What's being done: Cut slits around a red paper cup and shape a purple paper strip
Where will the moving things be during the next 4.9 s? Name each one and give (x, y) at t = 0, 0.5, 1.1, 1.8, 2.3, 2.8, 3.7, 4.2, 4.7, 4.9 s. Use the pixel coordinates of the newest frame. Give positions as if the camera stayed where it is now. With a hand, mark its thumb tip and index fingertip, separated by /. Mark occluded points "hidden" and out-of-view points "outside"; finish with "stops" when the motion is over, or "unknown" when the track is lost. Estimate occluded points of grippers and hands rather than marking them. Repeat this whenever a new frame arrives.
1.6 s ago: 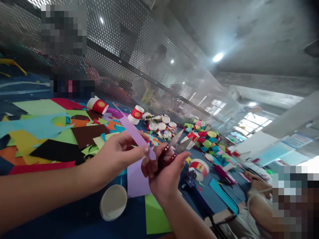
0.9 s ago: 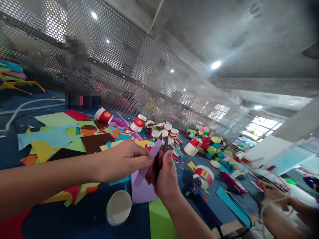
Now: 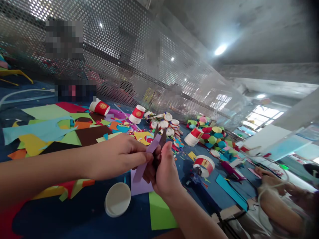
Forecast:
purple paper strip: (147, 159) (147, 160) (149, 150) (153, 129) (147, 117) stops
dark red-handled scissors: (159, 147) (159, 149) (170, 142) (171, 149) (156, 153) (154, 156) stops
left hand: (151, 156)/(140, 174) (151, 159)/(143, 180) (146, 154)/(143, 156) (154, 137)/(147, 141) (149, 122)/(140, 124) (150, 122)/(141, 125) (148, 122)/(141, 124) (148, 124)/(139, 126) stops
right hand: (163, 137)/(150, 165) (165, 139)/(149, 165) (155, 140)/(150, 146) (156, 138)/(157, 151) (167, 142)/(142, 158) (162, 145)/(141, 160) (163, 146)/(142, 162) (162, 145)/(142, 161) stops

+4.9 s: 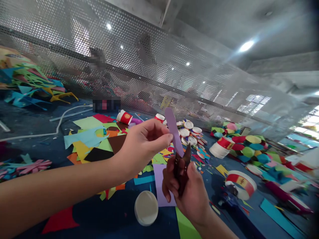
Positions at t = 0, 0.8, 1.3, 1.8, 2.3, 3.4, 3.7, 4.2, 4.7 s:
purple paper strip: (174, 131) (172, 131) (172, 132) (172, 132) (172, 132) (172, 133) (170, 130) (160, 123) (150, 162)
dark red-handled scissors: (182, 168) (179, 167) (179, 167) (178, 168) (179, 165) (181, 166) (182, 162) (179, 144) (180, 147)
left hand: (175, 136)/(168, 138) (174, 135)/(165, 137) (173, 136)/(165, 138) (172, 137)/(163, 139) (171, 137)/(163, 139) (174, 137)/(166, 141) (173, 136)/(165, 138) (163, 132)/(160, 129) (152, 164)/(133, 165)
right hand: (191, 157)/(169, 172) (187, 157)/(167, 170) (186, 157)/(166, 169) (186, 157)/(165, 170) (188, 158)/(170, 173) (189, 158)/(168, 175) (191, 154)/(170, 171) (182, 141)/(168, 150) (175, 147)/(178, 144)

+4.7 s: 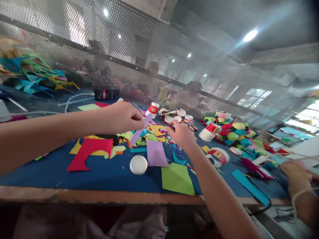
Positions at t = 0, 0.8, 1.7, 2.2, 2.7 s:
purple paper strip: (141, 129) (114, 172) (132, 171) (133, 175) (132, 175)
dark red-handled scissors: (170, 128) (172, 138) stops
white paper cup base: (139, 165) (139, 165) (139, 165) (150, 150) (146, 156)
left hand: (142, 131)/(129, 130) (114, 183)/(120, 173) (126, 181)/(135, 174) (128, 189)/(133, 179) (128, 186)/(132, 180)
right hand: (166, 128)/(169, 127) (170, 159)/(173, 160) (169, 107)/(165, 124) (170, 134)/(155, 137) unknown

